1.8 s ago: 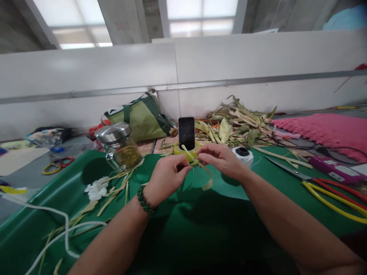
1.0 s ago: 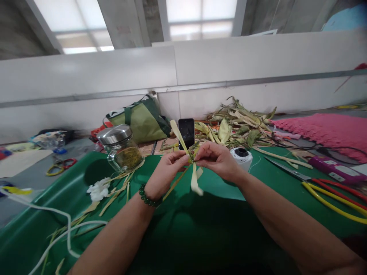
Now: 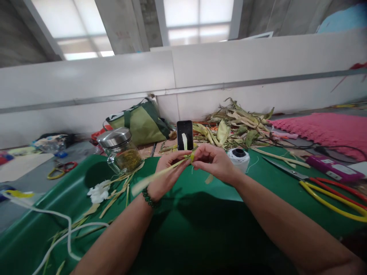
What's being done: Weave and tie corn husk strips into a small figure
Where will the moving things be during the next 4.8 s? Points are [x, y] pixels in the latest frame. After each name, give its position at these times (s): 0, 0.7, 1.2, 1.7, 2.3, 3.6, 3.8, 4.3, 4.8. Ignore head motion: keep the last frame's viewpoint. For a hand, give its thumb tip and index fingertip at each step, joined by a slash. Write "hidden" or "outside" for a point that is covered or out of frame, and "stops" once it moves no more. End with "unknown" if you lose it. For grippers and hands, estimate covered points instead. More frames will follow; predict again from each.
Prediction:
woven corn husk figure: [192, 157] [187, 155] [191, 161] [191, 164] [191, 170] [186, 160] [186, 158] [188, 159] [188, 162]
left hand: [195, 161]/[194, 158] [186, 152]/[192, 154] [190, 163]/[191, 165] [194, 170]/[195, 169] [193, 176]/[193, 177] [184, 161]/[184, 154] [185, 159]/[181, 161] [194, 162]/[195, 154] [196, 167]/[195, 165]
right hand: [192, 166]/[196, 160] [196, 155]/[203, 160] [194, 164]/[199, 169] [194, 165]/[197, 173] [191, 167]/[196, 171] [191, 165]/[200, 170] [190, 161]/[189, 165] [193, 162]/[188, 163] [198, 154]/[197, 158]

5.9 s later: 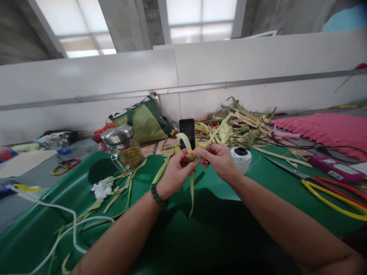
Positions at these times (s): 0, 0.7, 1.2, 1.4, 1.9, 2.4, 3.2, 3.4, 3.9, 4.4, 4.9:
left hand: [202, 162]/[195, 159] [194, 164]/[199, 164] [195, 160]/[196, 162] [193, 161]/[196, 159] [191, 163]/[195, 160] [190, 164]/[194, 163] [194, 157]/[198, 157] [195, 156]/[190, 149] [195, 160]/[191, 150] [192, 158]/[191, 144] [201, 166]/[198, 169]
right hand: [194, 151]/[200, 157] [197, 154]/[198, 164] [196, 154]/[197, 161] [198, 154]/[198, 160] [200, 153]/[199, 154] [199, 154]/[196, 156] [202, 148]/[202, 147] [200, 156]/[200, 157] [201, 152]/[197, 144] [200, 155]/[201, 160] [199, 154]/[200, 157]

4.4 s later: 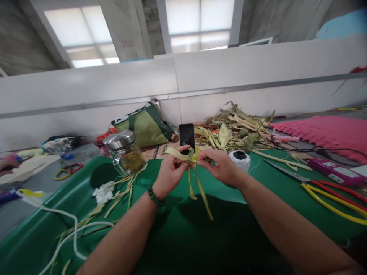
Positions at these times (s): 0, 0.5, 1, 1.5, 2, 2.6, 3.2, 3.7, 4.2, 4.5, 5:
left hand: [191, 163]/[190, 148] [200, 170]/[197, 173] [200, 168]/[193, 159] [199, 172]/[195, 162] [198, 173]/[194, 166] [189, 157]/[191, 170] [193, 166]/[191, 161] [196, 168]/[193, 163] [196, 164]/[192, 166] [201, 169]/[194, 172] [191, 161]/[189, 164]
right hand: [199, 160]/[200, 164] [198, 158]/[199, 161] [196, 156]/[200, 160] [198, 173]/[199, 172] [197, 176]/[196, 174] [197, 155]/[199, 157] [196, 162]/[201, 159] [194, 165]/[203, 174] [198, 170]/[205, 178] stops

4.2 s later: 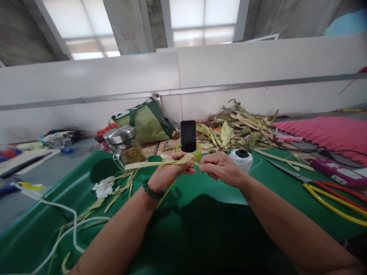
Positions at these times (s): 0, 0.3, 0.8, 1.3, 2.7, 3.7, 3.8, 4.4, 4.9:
woven corn husk figure: [189, 160] [190, 162] [187, 158] [189, 161] [187, 156] [187, 156] [188, 156] [184, 158] [184, 155]
left hand: [199, 161]/[194, 163] [204, 167]/[195, 169] [193, 158]/[191, 161] [192, 165]/[195, 164] [196, 156]/[195, 158] [192, 154]/[193, 157] [190, 152]/[194, 157] [193, 157]/[187, 160] [192, 153]/[188, 157]
right hand: [200, 167]/[207, 175] [200, 165]/[209, 173] [199, 166]/[209, 173] [196, 163]/[203, 170] [197, 161]/[200, 168] [199, 160]/[197, 163] [199, 160]/[197, 163] [197, 163]/[198, 169] [195, 162]/[200, 168]

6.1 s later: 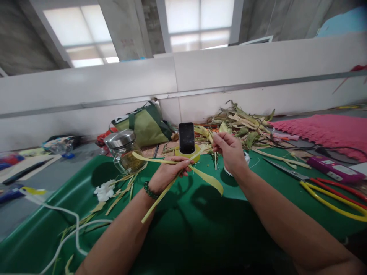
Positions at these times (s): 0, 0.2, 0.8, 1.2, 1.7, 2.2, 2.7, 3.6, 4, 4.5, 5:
left hand: [194, 162]/[194, 164] [194, 160]/[192, 170] [191, 161]/[191, 164] [197, 168]/[193, 169] [188, 154]/[194, 155] [192, 157]/[193, 165] [194, 156]/[197, 159] [188, 155]/[193, 163] [194, 158]/[195, 165] [194, 161]/[199, 168] [190, 155]/[194, 157]
right hand: [211, 136]/[214, 142] [189, 170]/[193, 168] [195, 157]/[196, 160] [192, 165]/[193, 168] [191, 170]/[195, 171] [190, 164]/[190, 163] [193, 164]/[193, 168] [199, 147]/[202, 156] [202, 142]/[205, 155] [193, 157]/[193, 161] [195, 163]/[192, 163]

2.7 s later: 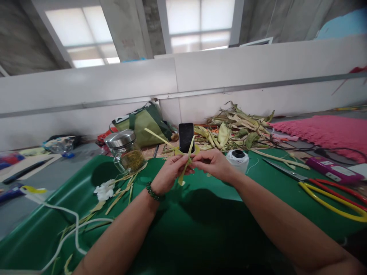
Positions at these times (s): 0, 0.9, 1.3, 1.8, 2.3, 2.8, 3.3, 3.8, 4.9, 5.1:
woven corn husk figure: [190, 157] [189, 158] [189, 158] [191, 158] [186, 157] [172, 150] [179, 151] [188, 159] [188, 159] [185, 157]
left hand: [193, 156]/[197, 159] [188, 155]/[192, 163] [194, 158]/[195, 165] [194, 160]/[198, 168] [190, 155]/[194, 157] [172, 146]/[179, 147] [177, 148]/[185, 148] [190, 156]/[189, 166] [193, 158]/[196, 167] [190, 154]/[193, 164]
right hand: [193, 164]/[192, 168] [199, 147]/[202, 156] [202, 142]/[204, 155] [192, 157]/[193, 161] [195, 163]/[192, 163] [199, 181]/[188, 185] [190, 167]/[202, 173] [194, 152]/[197, 157] [194, 151]/[198, 163] [188, 164]/[193, 165]

